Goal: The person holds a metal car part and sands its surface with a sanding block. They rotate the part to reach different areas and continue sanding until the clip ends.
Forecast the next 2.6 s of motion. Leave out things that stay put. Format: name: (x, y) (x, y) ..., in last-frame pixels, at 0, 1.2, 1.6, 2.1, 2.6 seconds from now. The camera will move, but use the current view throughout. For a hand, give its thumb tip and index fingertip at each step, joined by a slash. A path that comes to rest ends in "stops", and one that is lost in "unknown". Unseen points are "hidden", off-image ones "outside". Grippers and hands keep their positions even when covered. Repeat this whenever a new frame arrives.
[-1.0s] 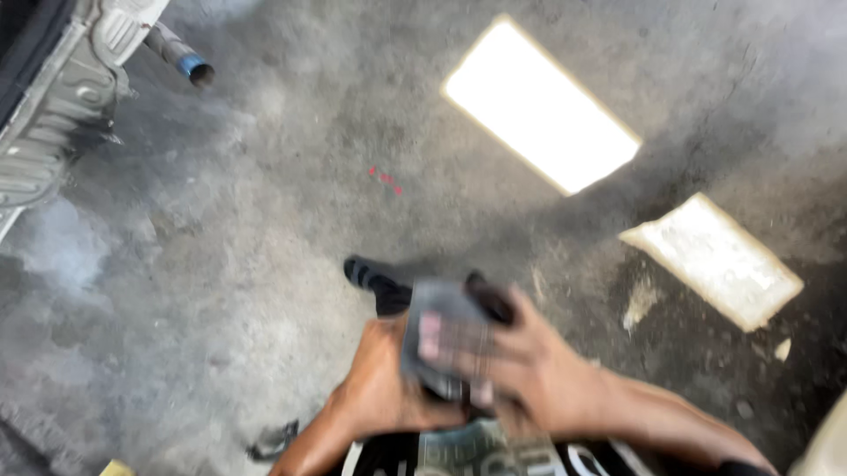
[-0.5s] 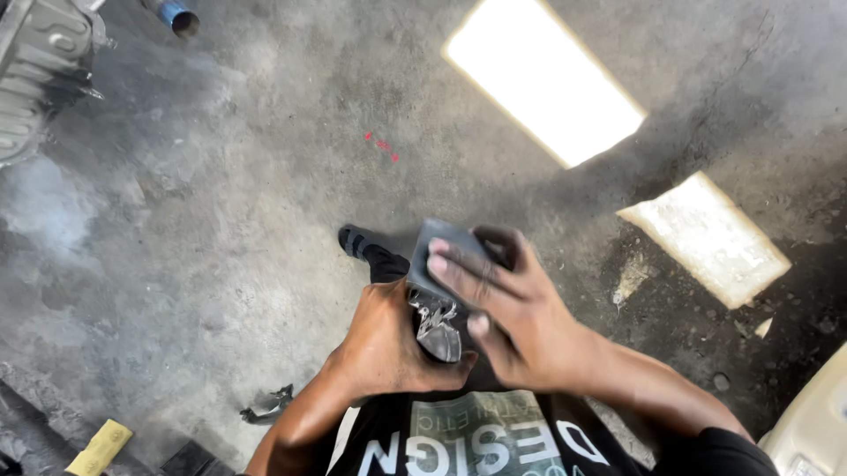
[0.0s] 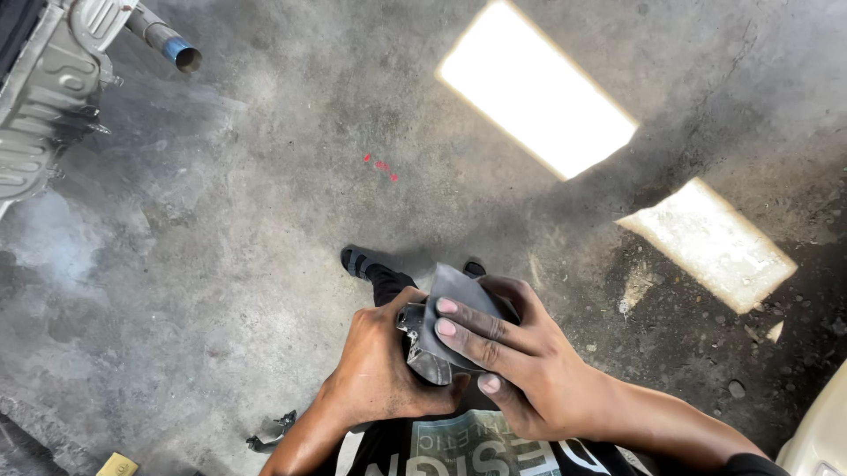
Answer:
shiny metal car part: (423, 348) (418, 326) (423, 326) (454, 329) (457, 319)
gray sanding block: (463, 315) (468, 240) (491, 239) (461, 258) (471, 269)
left hand: (462, 385)/(447, 308) (456, 367)/(437, 303) (470, 366)/(444, 296) (483, 361)/(477, 291) (486, 351)/(478, 299)
right hand: (480, 359)/(434, 318) (514, 276)/(457, 240) (501, 274)/(454, 227) (474, 318)/(425, 268) (485, 306)/(445, 256)

